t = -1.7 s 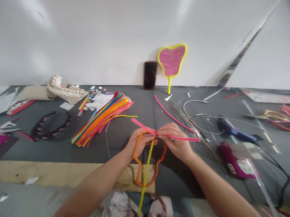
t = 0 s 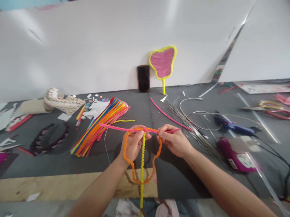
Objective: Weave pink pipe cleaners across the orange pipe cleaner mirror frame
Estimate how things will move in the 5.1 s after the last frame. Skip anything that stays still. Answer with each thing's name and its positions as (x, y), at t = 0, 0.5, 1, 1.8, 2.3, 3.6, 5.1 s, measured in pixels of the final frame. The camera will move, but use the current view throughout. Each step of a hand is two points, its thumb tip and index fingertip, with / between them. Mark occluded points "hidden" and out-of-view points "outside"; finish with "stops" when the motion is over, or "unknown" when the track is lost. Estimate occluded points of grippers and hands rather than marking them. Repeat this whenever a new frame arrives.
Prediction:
orange pipe cleaner frame with yellow stem: (143, 158) (157, 170) (156, 170) (157, 167) (159, 165) (162, 164) (160, 154)
pink pipe cleaner: (142, 129) (146, 147) (145, 147) (145, 146) (144, 144) (146, 142) (155, 127)
left hand: (144, 130)/(144, 128) (140, 126)/(150, 136) (153, 144)/(153, 144) (153, 142)/(153, 144) (153, 139)/(152, 142) (152, 140)/(150, 141) (141, 129)/(139, 127)
right hand: (159, 133)/(162, 133) (161, 140)/(166, 140) (158, 142)/(161, 142) (158, 140)/(161, 139) (158, 138)/(160, 137) (158, 136)/(161, 135) (167, 126)/(169, 125)

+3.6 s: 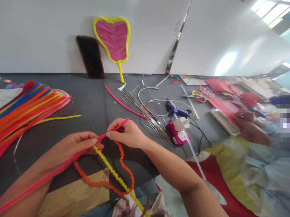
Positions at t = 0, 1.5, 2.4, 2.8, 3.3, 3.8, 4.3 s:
orange pipe cleaner frame with yellow stem: (111, 168) (109, 156) (104, 157) (102, 157) (102, 163) (102, 167) (101, 171)
pink pipe cleaner: (88, 146) (102, 124) (98, 123) (98, 122) (103, 127) (106, 129) (111, 132)
left hand: (100, 141)/(99, 143) (80, 131)/(80, 128) (65, 126)/(77, 133) (67, 126)/(75, 132) (74, 128)/(81, 132) (79, 130)/(84, 133) (81, 129)/(88, 134)
right hand: (105, 136)/(109, 133) (116, 121)/(120, 120) (116, 119)/(120, 119) (116, 119)/(120, 119) (109, 128)/(110, 120) (105, 132)/(106, 129) (104, 136)/(109, 138)

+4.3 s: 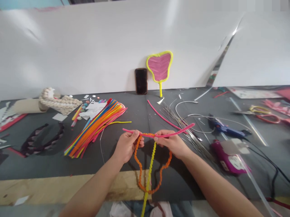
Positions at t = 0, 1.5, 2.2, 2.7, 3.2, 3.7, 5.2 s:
pink pipe cleaner: (158, 136) (159, 132) (158, 136) (157, 136) (153, 134) stops
left hand: (140, 130)/(141, 134) (138, 136)/(136, 138) (142, 137)/(143, 131) (144, 136)/(145, 134) (142, 134)/(141, 134) (143, 136)/(144, 132) (141, 134)/(142, 131)
right hand: (154, 138)/(155, 141) (155, 133)/(157, 136) (153, 137)/(155, 141) (153, 137)/(156, 140) (154, 137)/(150, 134) (155, 136)/(153, 135) (157, 134)/(156, 136)

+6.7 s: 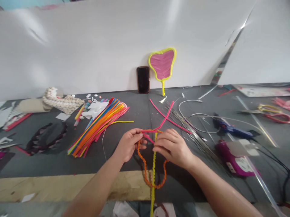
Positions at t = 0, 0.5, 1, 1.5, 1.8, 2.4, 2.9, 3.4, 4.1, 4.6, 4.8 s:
orange pipe cleaner frame with yellow stem: (154, 163) (155, 166) (156, 171) (142, 166) (134, 167) (134, 166) (149, 166) (153, 163) stops
pink pipe cleaner: (154, 130) (157, 132) (158, 140) (148, 130) (149, 139) (144, 136) (148, 134) stops
left hand: (145, 134)/(144, 132) (146, 135)/(145, 133) (150, 137)/(149, 137) (147, 136)/(148, 135) (159, 148)/(160, 153) (157, 144)/(158, 150) (154, 140)/(151, 132) (142, 134)/(148, 131) (145, 136)/(147, 131) (145, 135)/(147, 131) (147, 137)/(146, 131)
right hand: (155, 148)/(156, 147) (167, 127)/(158, 132) (163, 139)/(158, 136) (161, 138)/(155, 125) (156, 141)/(152, 143) (154, 145)/(150, 141) (159, 136)/(153, 135) (160, 136)/(155, 135) (162, 135)/(159, 136) (165, 132)/(163, 134) (161, 135)/(159, 137)

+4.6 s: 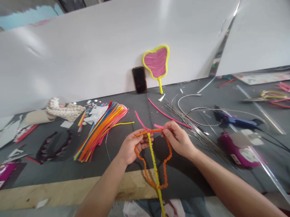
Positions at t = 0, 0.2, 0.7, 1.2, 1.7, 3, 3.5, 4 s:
orange pipe cleaner frame with yellow stem: (154, 162) (153, 163) (150, 163) (153, 162) (148, 165) (142, 159) stops
pink pipe cleaner: (150, 131) (149, 132) (148, 134) (150, 131) (148, 131) (166, 133) (165, 132) (156, 131)
left hand: (145, 135)/(147, 131) (147, 137)/(147, 130) (147, 135)/(147, 135) (146, 136)/(149, 133) (140, 134)/(149, 133) (142, 129)/(148, 128) (136, 126)/(136, 122) (150, 134)/(154, 133)
right hand: (164, 130)/(164, 132) (161, 134)/(159, 136) (158, 137)/(157, 133) (165, 128)/(162, 131) (155, 135)/(155, 139) (162, 133)/(161, 136) (170, 126)/(172, 128) (153, 130)/(156, 134)

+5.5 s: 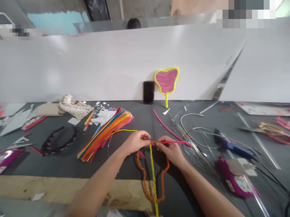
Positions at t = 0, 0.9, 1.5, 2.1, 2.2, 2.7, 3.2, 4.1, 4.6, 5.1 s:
orange pipe cleaner frame with yellow stem: (153, 172) (165, 164) (180, 177) (169, 169) (168, 167) (170, 169) (168, 168) (172, 176) (158, 178) (150, 175)
pink pipe cleaner: (155, 143) (158, 138) (157, 141) (154, 143) (154, 142) (155, 142) (154, 142) (155, 143) (157, 145) (153, 146)
left hand: (151, 142)/(151, 140) (141, 144)/(143, 145) (154, 150)/(155, 140) (153, 146)/(152, 141) (151, 144)/(150, 139) (151, 144)/(148, 137) (152, 143)/(149, 139) (151, 144)/(148, 141) (150, 145)/(147, 146) (141, 144)/(139, 147)
right hand: (156, 142)/(157, 144) (162, 138)/(163, 139) (166, 141)/(166, 140) (160, 143)/(162, 142) (160, 142)/(162, 142) (160, 141)/(161, 142) (159, 142)/(159, 142) (160, 142)/(160, 143) (159, 144)/(160, 145) (159, 145)/(161, 147)

